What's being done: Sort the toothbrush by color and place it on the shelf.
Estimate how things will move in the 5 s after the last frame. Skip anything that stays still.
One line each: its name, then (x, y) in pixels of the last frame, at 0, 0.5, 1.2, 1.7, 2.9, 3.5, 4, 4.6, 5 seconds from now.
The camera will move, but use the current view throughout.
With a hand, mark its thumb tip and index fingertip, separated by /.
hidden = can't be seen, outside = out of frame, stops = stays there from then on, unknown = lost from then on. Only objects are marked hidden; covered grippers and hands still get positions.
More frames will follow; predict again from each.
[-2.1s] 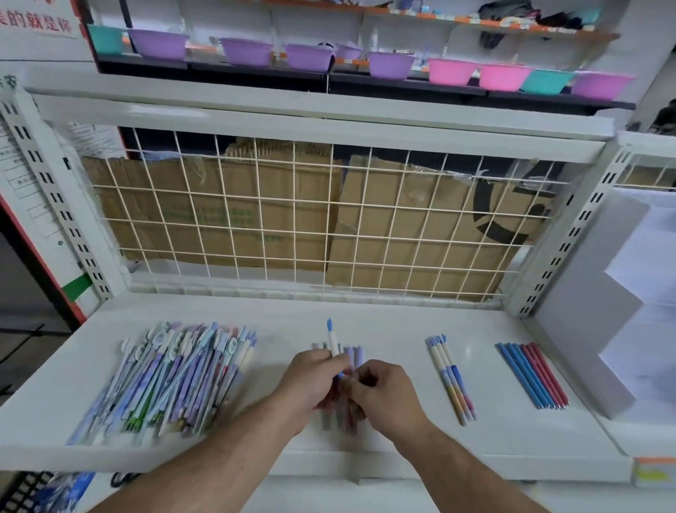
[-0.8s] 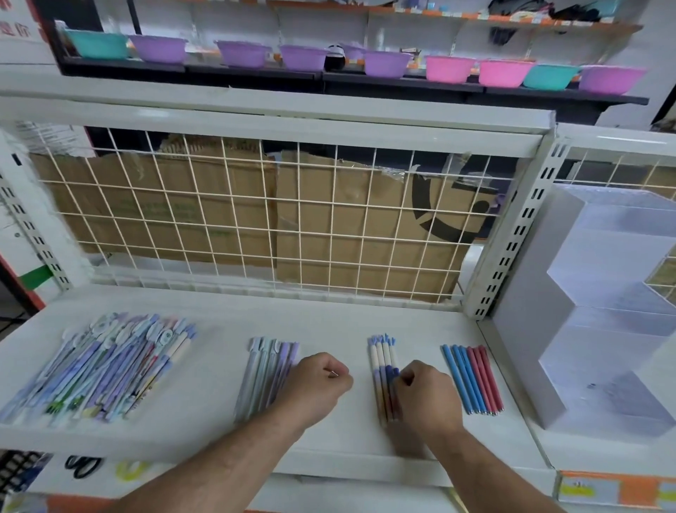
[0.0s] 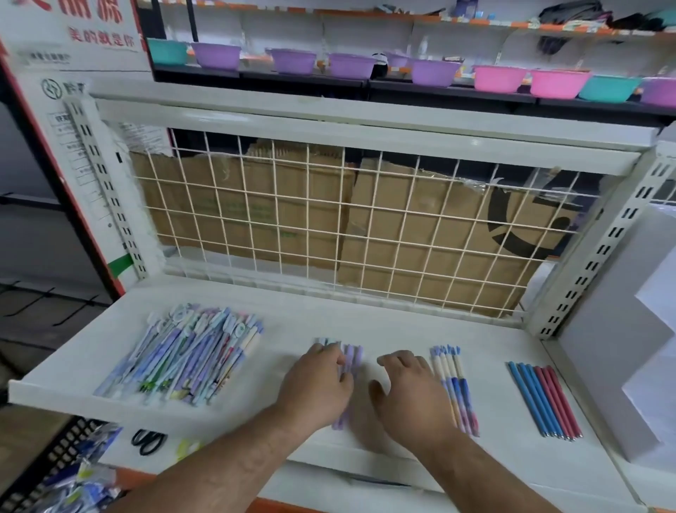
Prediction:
blue and cream pen: hidden hidden hidden hidden (503, 376) (458, 370) (465, 362) stops
blue and cream pen: hidden hidden hidden hidden (439, 376) (389, 365) (402, 362) (456, 377) (453, 383)
pink and yellow pen: hidden hidden hidden hidden (440, 397) (393, 382) (393, 390) stops
pale grey-blue pen: hidden hidden hidden hidden (429, 368) (381, 361) (391, 366) stops
left hand: (346, 367)/(344, 363) (256, 356)/(239, 329) (247, 364)/(252, 363) (286, 344)/(277, 353) (448, 350)/(458, 371) (399, 352)/(403, 363) (414, 353)/(416, 368) (391, 360)/(409, 371) (398, 359)/(409, 367)
right hand: (375, 383)/(378, 364) (318, 368)/(321, 361) (324, 370)/(325, 364) (348, 368)/(346, 373) (462, 398)/(466, 405) (439, 389)/(446, 391) (397, 387)/(406, 390) (453, 388)/(459, 405) (452, 382)/(463, 404)

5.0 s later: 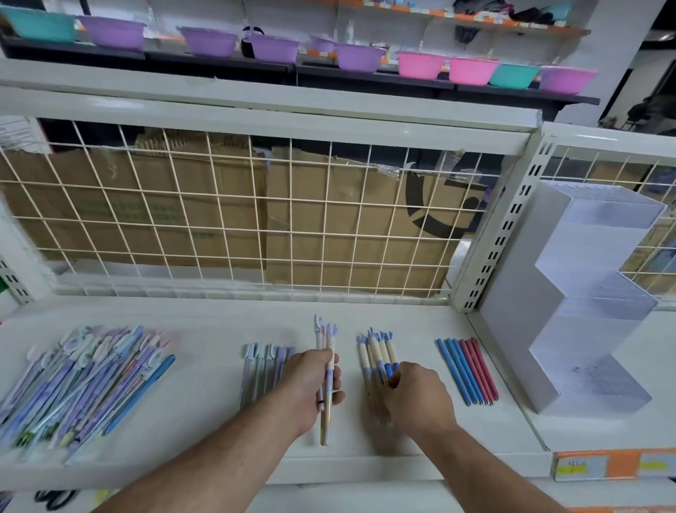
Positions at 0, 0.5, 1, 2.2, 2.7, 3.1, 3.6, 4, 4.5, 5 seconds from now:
blue and cream pen: (330, 381) (350, 374) (374, 367) hidden hidden hidden hidden hidden hidden hidden
pink and yellow pen: (325, 389) (337, 382) (336, 382) (360, 367) (358, 366) (344, 373) stops
pale grey-blue pen: (320, 365) (331, 361) (329, 364) (332, 356) (312, 362) (326, 365) (242, 383) (228, 392) (231, 387) (231, 387)
solid blue pen: (140, 393) (140, 393) (140, 393) (140, 393) (140, 393) (140, 393) (140, 393) (140, 393) (154, 380) (167, 367)
left hand: (329, 355)/(339, 362) (341, 356)/(348, 361) (343, 365)/(350, 365) (341, 350)/(358, 354) (316, 360)/(331, 362) (328, 372)/(336, 358) (245, 376)/(243, 364) (235, 379)/(229, 373) (161, 378)/(145, 358) (138, 389)/(144, 377)
right hand: (384, 369)/(394, 390) (346, 383)/(356, 386) (378, 364)/(381, 376) (362, 375)/(365, 381) (366, 367)/(365, 369) (335, 379)/(338, 387) (315, 369)/(311, 380) (300, 369)/(294, 379) (267, 358)/(259, 372) (251, 356)/(243, 369)

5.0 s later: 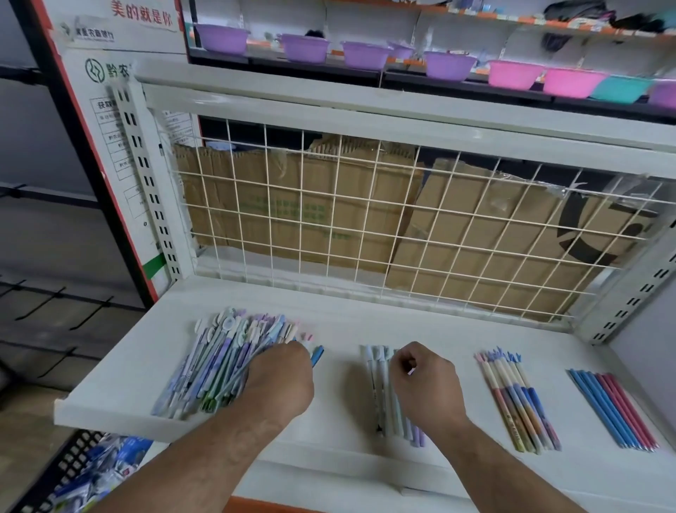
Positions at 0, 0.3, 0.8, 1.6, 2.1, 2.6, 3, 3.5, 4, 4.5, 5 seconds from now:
solid blue pen: (315, 358) (321, 358) (329, 341) (512, 381) (587, 407) stops
pink and yellow pen: (306, 338) (317, 334) (333, 326) (481, 397) (533, 405) (547, 406) (522, 386) (489, 398) (501, 382) (500, 399) (500, 399)
pale mint pen: hidden hidden hidden (468, 406) (516, 419) (533, 418) (507, 409) (438, 405) (457, 405) (437, 394) (359, 394)
pale blue pen: hidden hidden hidden (474, 407) (524, 420) (539, 419) (513, 410) (443, 406) (464, 406) (452, 399) (406, 387)
left hand: (291, 374)/(292, 364) (295, 375)/(296, 368) (316, 360)/(313, 354) (483, 375)/(482, 382) (537, 389)/(539, 396) (548, 388)/(555, 394) (517, 383)/(534, 382) (444, 376)/(454, 388) (462, 379)/(464, 391) (438, 390)/(443, 385) (361, 386)/(357, 385)
right hand: (402, 360)/(398, 372) (403, 365)/(397, 378) (414, 370)/(413, 386) (515, 401)/(518, 404) (604, 417)/(600, 420) (598, 409)/(604, 419) (525, 402)/(529, 409) (492, 405)/(489, 407) (495, 397)/(501, 410) (451, 405)/(459, 416) (410, 394)/(416, 407)

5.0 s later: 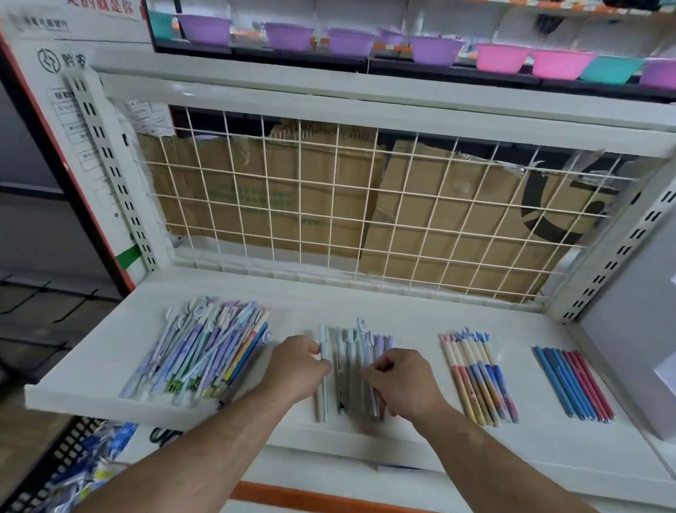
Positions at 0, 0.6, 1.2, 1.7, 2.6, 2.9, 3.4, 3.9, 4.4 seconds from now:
pale mint pen: (323, 373) (345, 368) (348, 370) (348, 370) hidden hidden hidden hidden hidden
pale blue pen: (368, 366) (381, 365) (366, 364) (360, 367) hidden hidden hidden hidden hidden
solid blue pen: (248, 352) (248, 352) (248, 352) (248, 352) hidden hidden hidden (371, 346) (466, 357)
lavender pen: (243, 370) (243, 370) hidden hidden hidden hidden hidden (369, 351) (447, 365)
pair of pink and yellow pens: hidden hidden hidden hidden (257, 321) (279, 336) (282, 325) (363, 345) (438, 366)
left hand: (324, 366)/(321, 366) (353, 355)/(350, 349) (341, 357)/(346, 347) (341, 360)/(345, 341) (247, 356)/(248, 350) (256, 355)/(254, 347) (264, 352)/(266, 352) (372, 339)/(384, 347) (443, 353)/(447, 361)
right hand: (371, 373)/(377, 385) (386, 370)/(390, 381) (369, 367)/(376, 376) (368, 370)/(373, 381) (340, 355)/(343, 351) (341, 357)/(342, 354) (355, 359)/(356, 362) (367, 364)/(380, 361) (471, 380)/(473, 381)

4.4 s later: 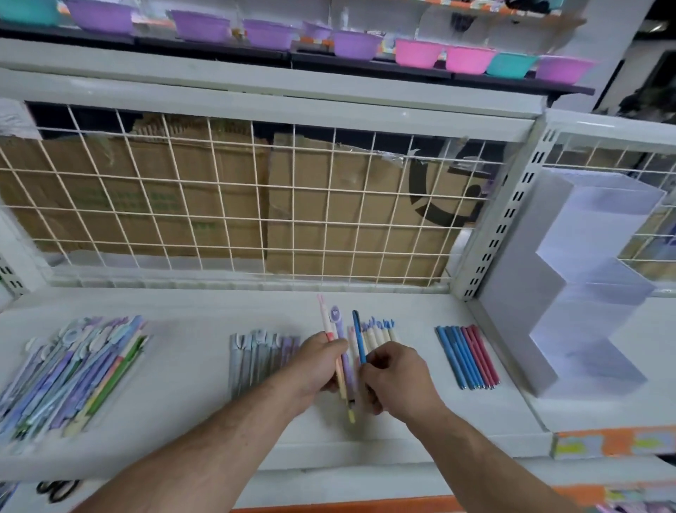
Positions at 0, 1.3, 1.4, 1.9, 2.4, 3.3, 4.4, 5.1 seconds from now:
solid blue pen: (361, 347) (451, 355) stops
lavender pen: (344, 358) (398, 356) (397, 358) (361, 361) (314, 366) hidden (301, 359) (301, 359)
pair of pink and yellow pens: (337, 360) (396, 357) (395, 359) (352, 371) (263, 367) (292, 364) (367, 356) (342, 366)
left hand: (342, 346)/(344, 354) (400, 342)/(404, 348) (398, 343)/(403, 349) (362, 351)/(366, 357) (280, 345)/(279, 355) (310, 349)/(312, 357) (363, 356)/(360, 360) (330, 358)/(327, 342)
right hand: (366, 370)/(368, 370) (454, 358)/(461, 362) (439, 356)/(446, 364) (361, 379)/(370, 380) (319, 387)/(318, 393) (309, 378)/(308, 382) (378, 353)/(382, 360) (350, 359)/(354, 352)

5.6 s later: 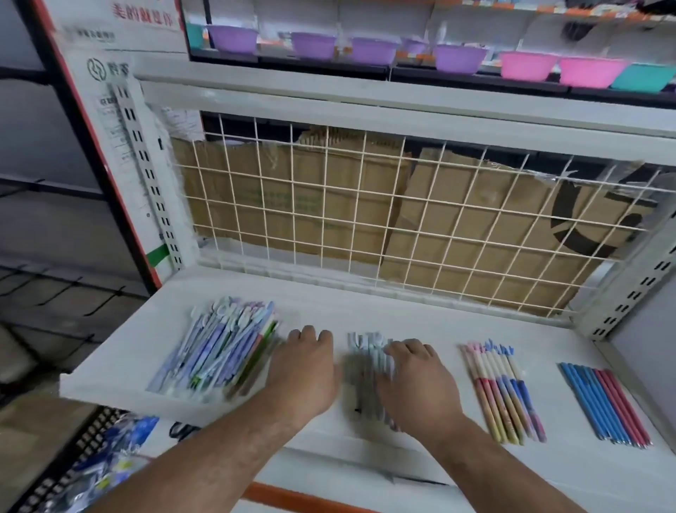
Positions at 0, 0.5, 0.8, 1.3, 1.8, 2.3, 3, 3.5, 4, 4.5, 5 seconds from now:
pair of green pens: (257, 358) hidden hidden hidden (303, 345) (399, 352) (520, 393) (573, 384) (574, 385) (578, 400) (578, 400)
pink and yellow pen: hidden hidden hidden hidden (304, 324) (391, 346) (501, 375) (491, 368) (495, 368) (469, 367) (398, 358)
periwinkle blue pen: hidden hidden hidden hidden hidden (399, 330) (514, 364) (502, 368) (508, 365) (480, 359) (409, 355)
grey and white pen: hidden hidden hidden hidden hidden (406, 336) (528, 375) (509, 374) (516, 374) (496, 369) (436, 369)
left hand: (335, 359)/(324, 345) (267, 356)/(256, 338) (264, 357)/(263, 347) (266, 357)/(269, 359) (306, 333)/(307, 348) (413, 354)/(416, 355) (526, 385)/(544, 388) (513, 378)/(519, 373) (519, 381)/(527, 373) (492, 372)/(503, 364) (419, 366)/(434, 360)
right hand: (386, 366)/(384, 348) (335, 381)/(342, 360) (337, 384)/(342, 365) (351, 369)/(353, 355) (371, 369)/(369, 360) (421, 381)/(417, 377) (517, 411)/(530, 426) (578, 404)/(585, 414) (590, 403)/(590, 401) (504, 383)/(513, 393) (438, 393)/(438, 399)

